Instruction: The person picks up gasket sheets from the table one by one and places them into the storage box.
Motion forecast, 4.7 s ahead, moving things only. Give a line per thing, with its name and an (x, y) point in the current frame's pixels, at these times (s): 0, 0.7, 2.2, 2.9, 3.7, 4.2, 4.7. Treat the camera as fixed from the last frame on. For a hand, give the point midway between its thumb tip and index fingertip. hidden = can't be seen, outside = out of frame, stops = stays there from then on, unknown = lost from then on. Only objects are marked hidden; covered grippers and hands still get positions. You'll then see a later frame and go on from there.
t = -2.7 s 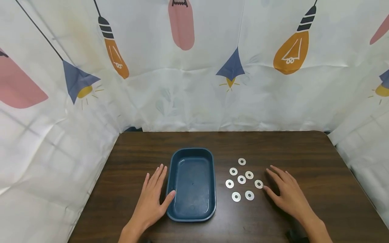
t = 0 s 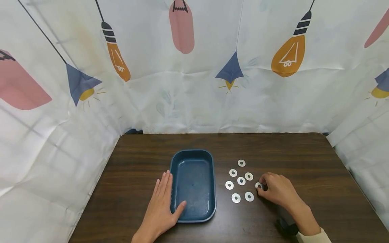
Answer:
silver ring gasket: (259, 186) (259, 186) (259, 184) (255, 182) (246, 179) (238, 177) (229, 174)
right hand: (256, 189) (256, 190) (255, 187) (250, 184) (242, 181) (234, 179) (224, 177)

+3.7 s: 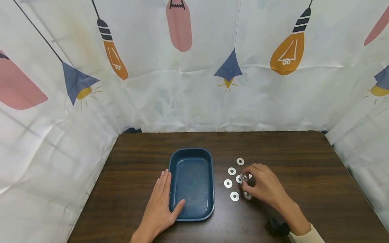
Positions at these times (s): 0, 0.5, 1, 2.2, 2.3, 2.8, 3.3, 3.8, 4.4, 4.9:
silver ring gasket: (244, 178) (237, 175) (228, 173) (208, 171) (206, 171) (202, 172) (201, 179) stops
right hand: (240, 180) (232, 178) (222, 176) (201, 174) (199, 174) (195, 175) (199, 172) (215, 174) (231, 184) (240, 192)

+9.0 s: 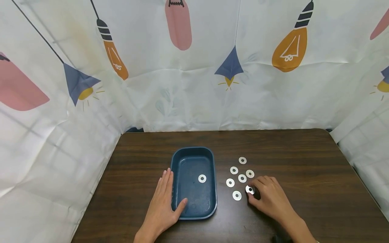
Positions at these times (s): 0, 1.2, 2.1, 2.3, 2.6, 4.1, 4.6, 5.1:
silver ring gasket: (250, 190) (240, 180) (223, 175) (221, 174) (218, 173) (200, 170) (196, 171) (195, 175)
right hand: (245, 192) (236, 183) (218, 177) (215, 177) (212, 175) (193, 172) (188, 173) (192, 171)

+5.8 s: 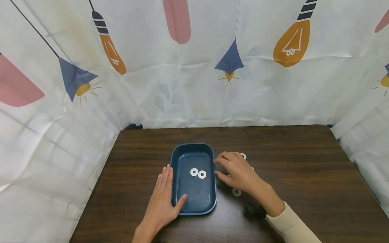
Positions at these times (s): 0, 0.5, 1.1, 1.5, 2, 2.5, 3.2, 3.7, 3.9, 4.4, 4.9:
right hand: (209, 170) (223, 176) (232, 187) (233, 193) (234, 195) (233, 196) stops

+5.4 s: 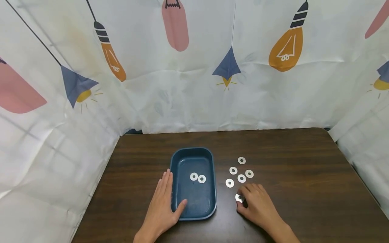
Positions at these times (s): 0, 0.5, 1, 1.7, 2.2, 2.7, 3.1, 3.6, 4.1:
silver ring gasket: (239, 198) (240, 197) (238, 195) (235, 186) (232, 180) (225, 172) (219, 168) (212, 166) (207, 163)
right hand: (236, 201) (235, 200) (233, 198) (230, 189) (227, 182) (220, 175) (212, 171) (205, 169) (200, 165)

